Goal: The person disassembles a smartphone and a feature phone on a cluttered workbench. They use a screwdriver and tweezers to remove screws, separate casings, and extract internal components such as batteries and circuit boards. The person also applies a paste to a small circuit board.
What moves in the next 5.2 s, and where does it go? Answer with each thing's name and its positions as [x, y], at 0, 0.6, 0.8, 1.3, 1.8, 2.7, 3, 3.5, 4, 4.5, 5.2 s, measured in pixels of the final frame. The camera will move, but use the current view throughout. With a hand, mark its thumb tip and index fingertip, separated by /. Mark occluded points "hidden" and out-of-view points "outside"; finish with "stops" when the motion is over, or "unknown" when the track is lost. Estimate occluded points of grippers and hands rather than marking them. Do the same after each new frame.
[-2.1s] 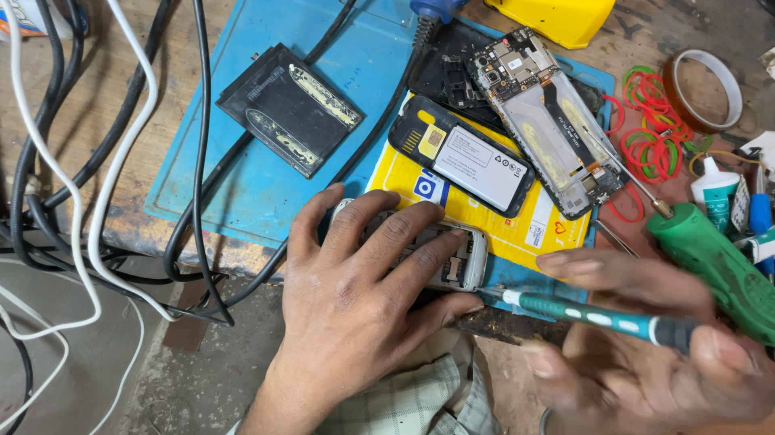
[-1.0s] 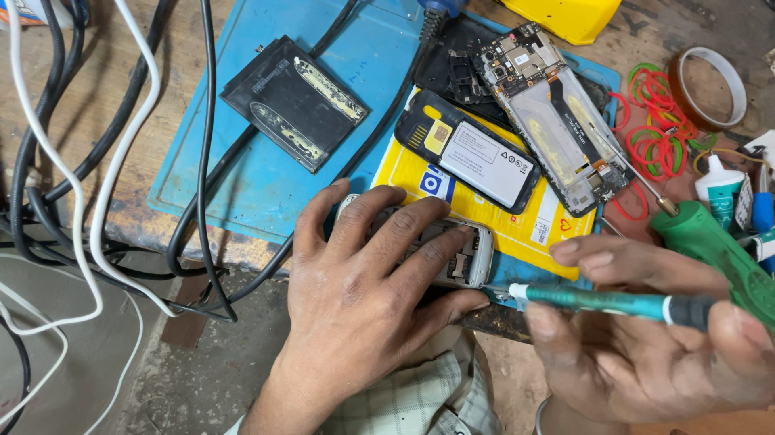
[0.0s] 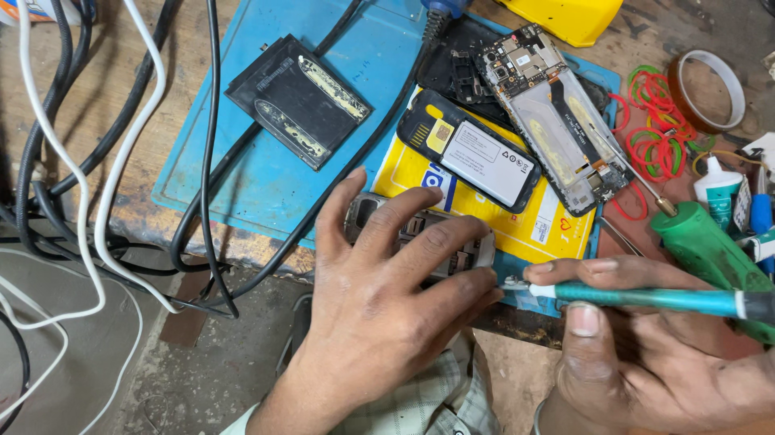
teal precision screwdriver: [636, 298] [719, 287] [714, 285] [683, 281] [665, 278] [659, 287] [648, 270] [623, 263] [615, 259] [636, 242] [631, 250]
white feature phone body: [418, 239] [412, 250] [412, 250] [412, 250] [422, 248] [450, 277] [444, 272] [441, 266] stops
left hand: [489, 299]/[484, 268] [517, 200]/[540, 168] [512, 208]/[511, 115] [494, 185]/[497, 90] [394, 286]/[377, 182] [463, 291]/[494, 248] [463, 325]/[483, 219] [461, 316]/[482, 219] [456, 310]/[480, 221] [459, 310]/[482, 221] [463, 311]/[482, 220]
right hand: [615, 307]/[764, 299] [729, 303]/[717, 275] [716, 296]/[730, 276] [665, 286]/outside [651, 289]/[695, 282] [649, 289]/outside [617, 281]/outside [563, 249]/outside [570, 261]/[734, 259] [583, 264]/[738, 249] [580, 269]/[769, 252]

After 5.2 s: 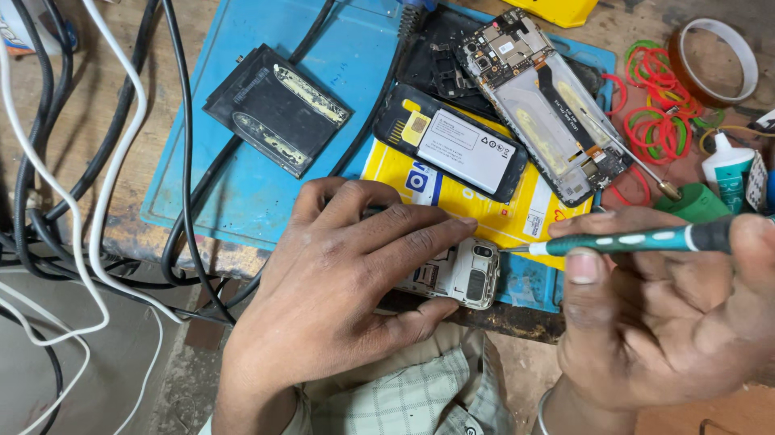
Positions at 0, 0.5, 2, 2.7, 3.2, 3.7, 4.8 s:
teal precision screwdriver: [618, 242] [616, 251] [639, 252] [729, 273] [679, 270] [618, 267] [581, 286]
white feature phone body: [429, 263] [425, 265] [426, 268] [426, 271] [435, 267] [412, 238] [402, 238]
left hand: [449, 312]/[462, 220] [444, 314]/[459, 221] [445, 319]/[462, 226] [498, 214]/[520, 200] [497, 316]/[488, 211] [477, 297]/[453, 216] [473, 296]/[448, 216]
right hand: [569, 263]/[757, 237] [566, 271]/[772, 245] [594, 275]/[735, 262] [709, 274]/[737, 260] [643, 288]/outside [560, 287]/[695, 244] [540, 307]/[676, 312]

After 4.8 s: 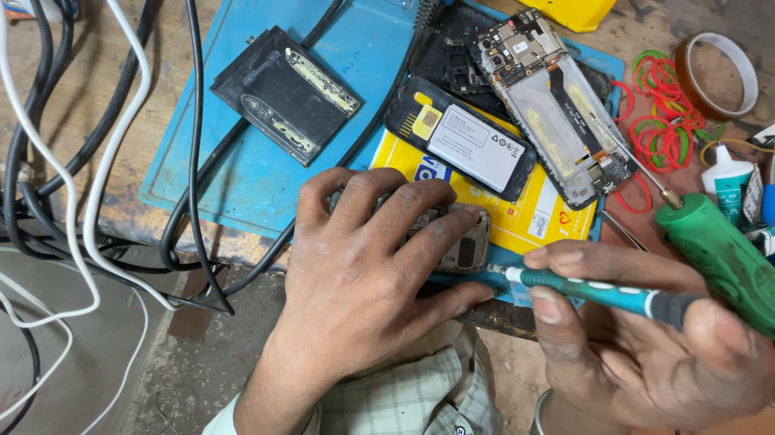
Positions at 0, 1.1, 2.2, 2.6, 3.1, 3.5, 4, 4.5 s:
teal precision screwdriver: [593, 291] [593, 302] [616, 301] [644, 313] [761, 327] outside [679, 230] [650, 241]
white feature phone body: [414, 234] [411, 234] [413, 236] [417, 239] [384, 245] [426, 249] [400, 256] [449, 242]
black feature phone front casing: hidden hidden hidden hidden hidden hidden [396, 268] [432, 248]
left hand: [484, 296]/[464, 214] [483, 300]/[466, 215] [486, 301]/[470, 218] [475, 298]/[482, 274] [506, 199]/[524, 164] [446, 302]/[441, 217] [331, 271]/[414, 200] [481, 246]/[446, 123]
right hand: [547, 311]/[695, 322] [542, 301]/[714, 317] [560, 284]/outside [619, 301]/outside [735, 343]/[773, 318] outside [677, 274]/[709, 253] [494, 356]/[514, 305]

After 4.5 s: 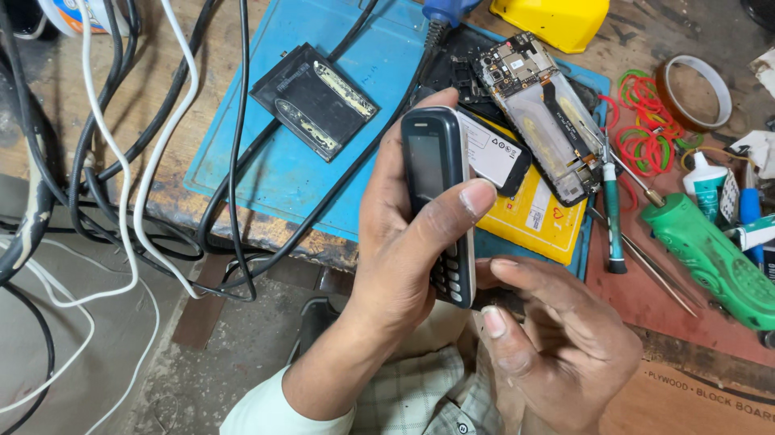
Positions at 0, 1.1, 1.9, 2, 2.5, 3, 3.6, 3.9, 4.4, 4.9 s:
white feature phone body: [453, 205] [496, 196] [515, 204] [512, 202] [505, 200] [470, 195] [488, 203] [487, 206] [470, 192] [489, 199]
black feature phone front casing: [438, 205] [488, 192] [507, 201] [505, 198] [494, 198] [442, 197] hidden hidden hidden [474, 195]
left hand: [478, 193]/[449, 106] [534, 191]/[501, 109] [546, 233]/[523, 127] [533, 225]/[508, 123] [520, 212]/[499, 115] [445, 184]/[489, 102] [459, 198]/[512, 122] [461, 200]/[512, 125] [446, 185]/[480, 90] [487, 192]/[463, 85]
right hand: [494, 311]/[510, 266] [500, 290]/[505, 259] [614, 234]/[623, 204] [563, 270]/[566, 231] [510, 291]/[522, 246] [459, 308]/[505, 240] [483, 291]/[517, 220] [486, 293]/[514, 222] [474, 291]/[507, 230] [487, 279]/[513, 238]

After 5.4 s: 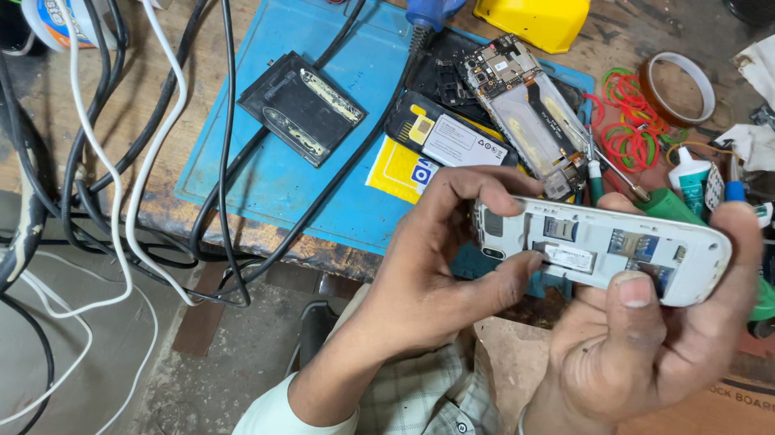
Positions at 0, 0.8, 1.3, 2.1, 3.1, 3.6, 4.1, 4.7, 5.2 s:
white feature phone body: [599, 248] [516, 257] [511, 254] [518, 273] [556, 320] [518, 326] [426, 316] [467, 345] [461, 354]
black feature phone front casing: [466, 214] [470, 241] [468, 240] hidden hidden hidden [425, 310] [460, 343] [457, 355]
left hand: [539, 269]/[505, 199] [536, 268]/[510, 203] [550, 286]/[504, 211] [553, 345]/[500, 238] [552, 404]/[525, 255] [489, 327]/[510, 313] [396, 363]/[452, 251] [481, 422]/[463, 291] [456, 407]/[468, 308]
right hand: [609, 284]/[687, 232] [547, 349]/[572, 313] [539, 344]/[557, 310] [577, 377]/[563, 341] [651, 391]/[650, 315] [633, 317]/[645, 289] [506, 393]/[542, 309] [543, 416]/[556, 322] [531, 396]/[528, 312]

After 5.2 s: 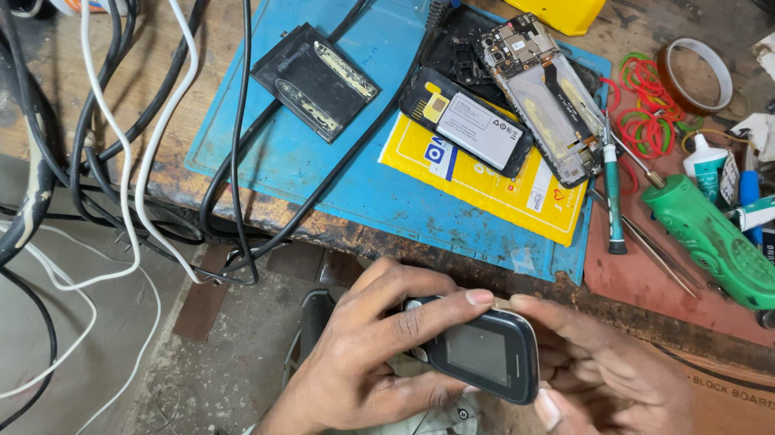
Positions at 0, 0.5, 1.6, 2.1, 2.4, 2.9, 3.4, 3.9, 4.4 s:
white feature phone body: [470, 343] [479, 381] [500, 220] [501, 256] [502, 214] [519, 222] [528, 213] [569, 203] [671, 222]
black feature phone front casing: [466, 344] [473, 383] [487, 221] [486, 257] [481, 216] [477, 223] [448, 231] [443, 192] [492, 125]
left hand: [465, 395]/[481, 295] [448, 431]/[510, 348] [466, 316]/[507, 122] [475, 352]/[508, 163] [489, 322]/[460, 126] [489, 338]/[468, 137] [462, 359]/[444, 149] [505, 300]/[415, 136] [545, 186]/[469, 87]
right hand: [538, 387]/[536, 304] [565, 390]/[523, 335] [515, 283]/[593, 176] [539, 119]/[668, 46] [543, 300]/[506, 199] [558, 275]/[505, 208] [615, 251]/[514, 224] [673, 249]/[566, 210] [738, 305]/[648, 220]

